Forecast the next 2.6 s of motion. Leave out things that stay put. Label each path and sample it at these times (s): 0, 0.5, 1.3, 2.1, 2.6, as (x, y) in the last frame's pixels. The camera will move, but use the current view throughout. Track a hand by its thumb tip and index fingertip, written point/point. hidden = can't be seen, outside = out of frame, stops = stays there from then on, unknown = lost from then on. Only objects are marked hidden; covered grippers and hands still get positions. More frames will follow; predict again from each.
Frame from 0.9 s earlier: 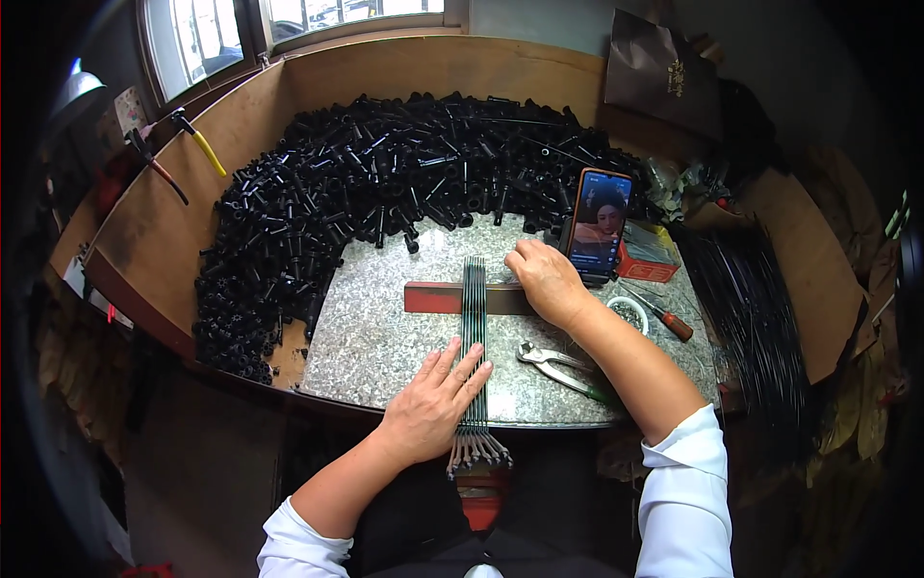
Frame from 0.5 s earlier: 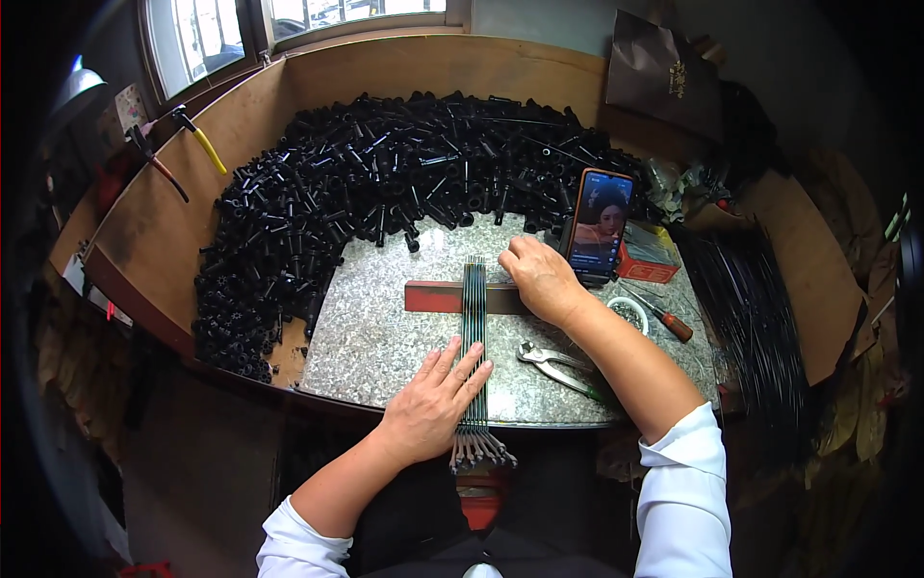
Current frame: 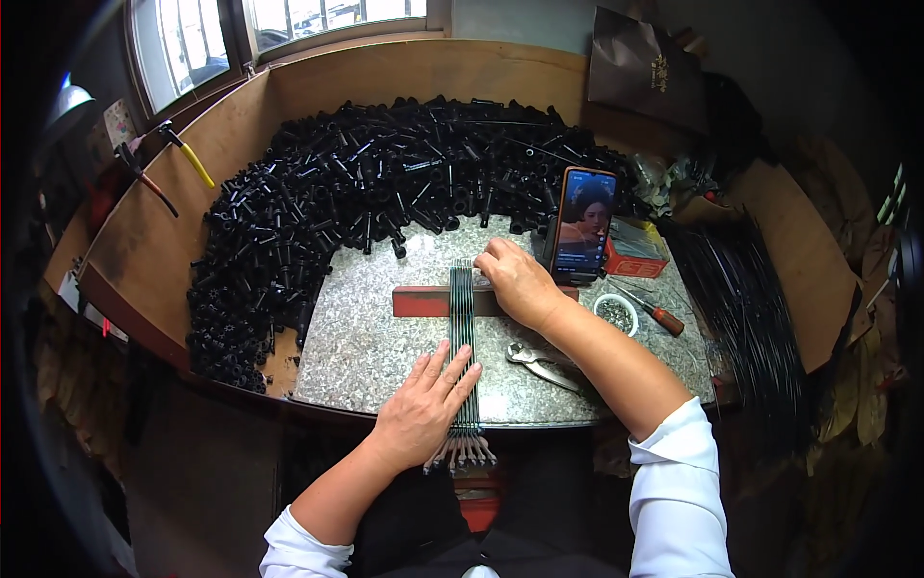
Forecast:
left hand: (452, 405)/(475, 365) (450, 405)/(476, 366) (451, 406)/(473, 367) (481, 434)/(471, 368) (464, 422)/(472, 367)
right hand: (493, 273)/(482, 264) (643, 221)/(647, 214) (659, 241)/(662, 235) (509, 279)/(491, 262) (506, 277)/(488, 260)

